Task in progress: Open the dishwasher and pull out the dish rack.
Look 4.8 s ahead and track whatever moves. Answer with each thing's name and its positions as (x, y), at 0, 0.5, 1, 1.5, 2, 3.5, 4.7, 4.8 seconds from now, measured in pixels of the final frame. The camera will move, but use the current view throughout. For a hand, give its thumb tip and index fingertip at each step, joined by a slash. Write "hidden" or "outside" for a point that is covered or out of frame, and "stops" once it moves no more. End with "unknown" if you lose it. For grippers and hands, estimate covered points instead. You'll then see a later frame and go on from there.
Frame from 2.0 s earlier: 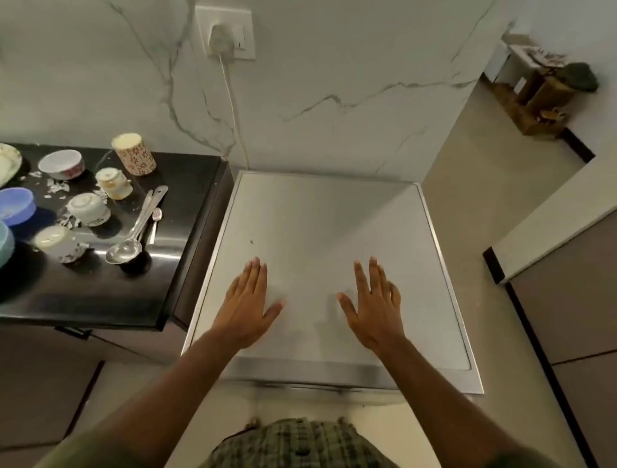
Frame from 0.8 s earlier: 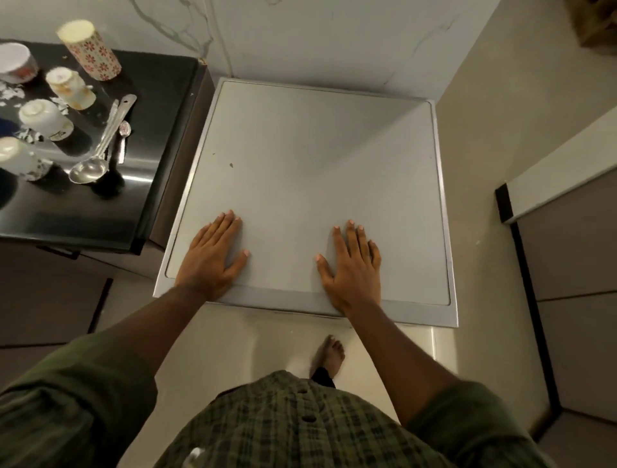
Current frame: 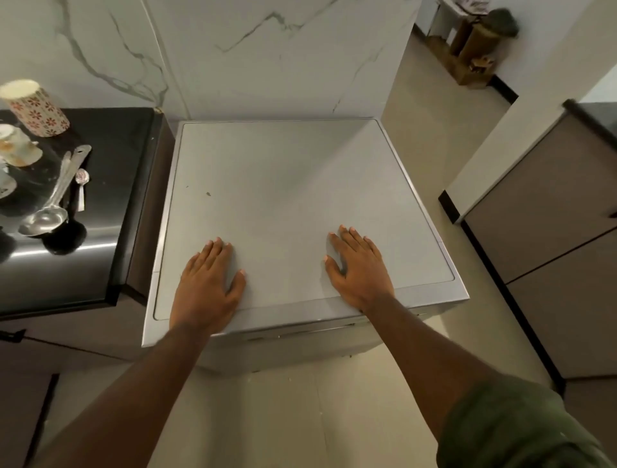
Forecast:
silver dishwasher door: (299, 347) (299, 347) (299, 347) (317, 344) (321, 353) (315, 461) (308, 437) (307, 435)
left hand: (241, 271)/(226, 241) (236, 274)/(226, 277) (257, 314)/(262, 308) (296, 325)/(300, 321) (300, 323)/(311, 330) outside outside outside
right hand: (328, 257)/(334, 231) (332, 276)/(342, 249) (342, 293)/(340, 272) (345, 300)/(341, 280) (341, 325)/(349, 296) outside outside outside

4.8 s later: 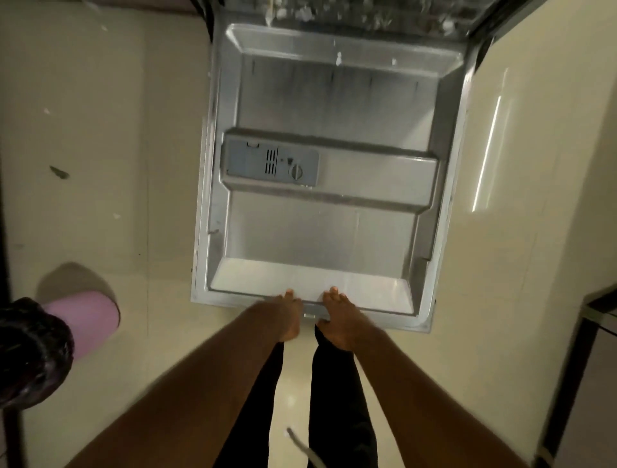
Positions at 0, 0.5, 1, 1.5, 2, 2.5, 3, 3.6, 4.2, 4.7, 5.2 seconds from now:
silver dishwasher door: (323, 174) (322, 199) stops
lower wire dish rack: outside outside outside outside (349, 12) (338, 126) (331, 143) (331, 151) stops
left hand: (288, 316)/(296, 295) (308, 133)/(315, 90) (321, 15)/outside (317, 39)/outside (305, 152)/(317, 91) (289, 269)/(295, 242) (292, 292)/(294, 269) outside outside (270, 114)/(241, 28) (236, 324)/(238, 255)
right hand: (320, 318)/(328, 290) (348, 161)/(362, 125) outside (360, 38)/outside (345, 157)/(363, 104) (331, 304)/(332, 264) (320, 297)/(326, 272) outside outside (420, 129)/(474, 53) (405, 346)/(419, 278)

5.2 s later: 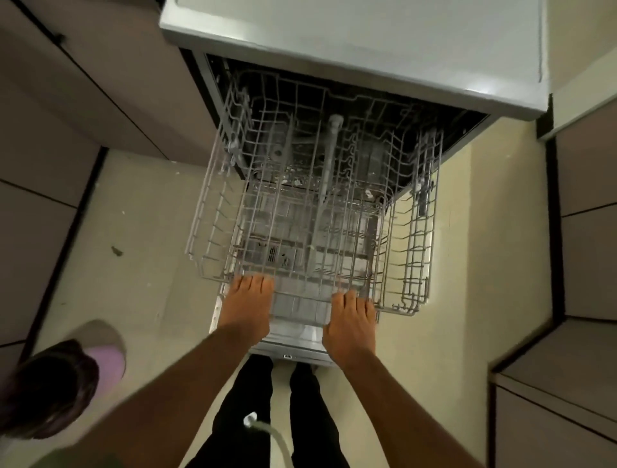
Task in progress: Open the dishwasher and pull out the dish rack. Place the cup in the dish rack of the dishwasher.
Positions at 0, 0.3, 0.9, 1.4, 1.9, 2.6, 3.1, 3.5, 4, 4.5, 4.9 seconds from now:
upper wire dish rack with spray arm: (323, 193) (317, 217) (319, 222) (318, 213) stops
left hand: (264, 315)/(268, 287) (255, 349)/(261, 312) (255, 350)/(258, 315) (246, 362)/(241, 345) (160, 357)/(166, 352) outside outside outside outside outside outside
right hand: (332, 327)/(338, 300) (330, 357)/(330, 325) (345, 366)/(340, 321) (334, 341)/(334, 321) (222, 310)/(224, 318) outside outside outside outside outside outside

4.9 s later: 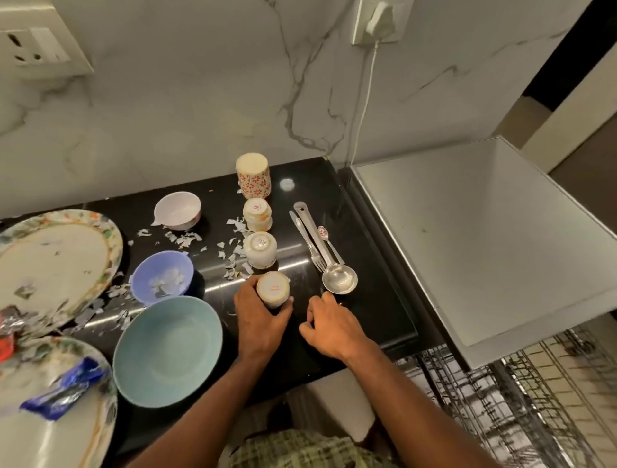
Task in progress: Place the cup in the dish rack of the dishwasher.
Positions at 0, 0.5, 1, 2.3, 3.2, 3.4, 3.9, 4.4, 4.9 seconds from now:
white cup with dark floral pattern: (273, 290) (336, 316) (534, 348) outside outside outside hidden hidden hidden
left hand: (292, 302)/(264, 279) (352, 334)/(329, 298) (509, 373)/(522, 323) (513, 404)/(527, 379) (522, 419)/(533, 399) (520, 413)/(532, 394) (506, 355)/(527, 343) (365, 291)/(377, 275) (276, 266)/(234, 243)
right hand: (303, 322)/(311, 317) (368, 296)/(351, 314) (531, 349)/(532, 340) outside outside outside (542, 425)/(576, 428) (457, 305)/(454, 293) (335, 316)/(324, 316)

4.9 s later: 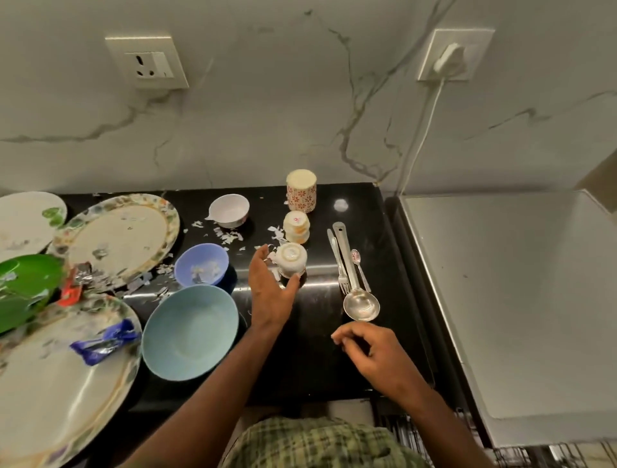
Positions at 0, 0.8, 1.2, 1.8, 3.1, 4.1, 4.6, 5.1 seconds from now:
round white teacup: (291, 259) (339, 287) (472, 395) outside hidden hidden hidden hidden
small white cup with orange pattern: (297, 227) (297, 227) (297, 227) (297, 227) (297, 227) (297, 227) (299, 224) (314, 237)
left hand: (300, 277)/(267, 247) (355, 313)/(344, 270) (469, 436)/(487, 376) outside (540, 456)/(557, 455) (322, 286)/(325, 273) (313, 236)/(290, 204) (331, 245)/(308, 208)
right hand: (346, 340)/(334, 337) (384, 316)/(395, 297) (474, 413)/(517, 386) outside outside (357, 307)/(351, 298) (338, 312)/(331, 302) (368, 302)/(365, 290)

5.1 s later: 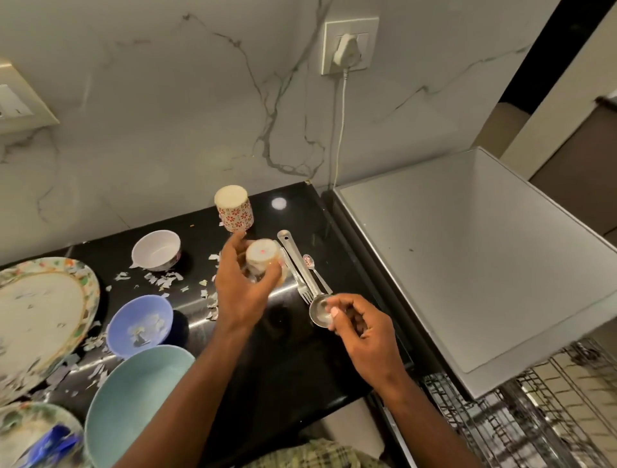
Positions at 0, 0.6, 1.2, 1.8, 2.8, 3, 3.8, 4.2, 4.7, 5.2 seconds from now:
small white cup with orange pattern: (262, 258) (517, 357) (575, 450) (527, 434) (514, 435) (518, 436) (527, 445) stops
left hand: (282, 264)/(247, 230) (491, 380)/(500, 325) (542, 422)/(548, 412) (527, 405)/(527, 399) (507, 402)/(508, 393) (505, 404)/(505, 395) (388, 338)/(395, 328) (264, 297)/(263, 279) (251, 218)/(226, 186) (254, 209)/(226, 196)
right hand: (334, 311)/(329, 300) (501, 356)/(510, 338) (554, 450)/(568, 432) (515, 443)/(523, 418) (511, 447)/(521, 415) (510, 453)/(528, 421) (465, 326)/(464, 307) (297, 303)/(295, 282) (281, 287)/(283, 270) (323, 303)/(327, 285)

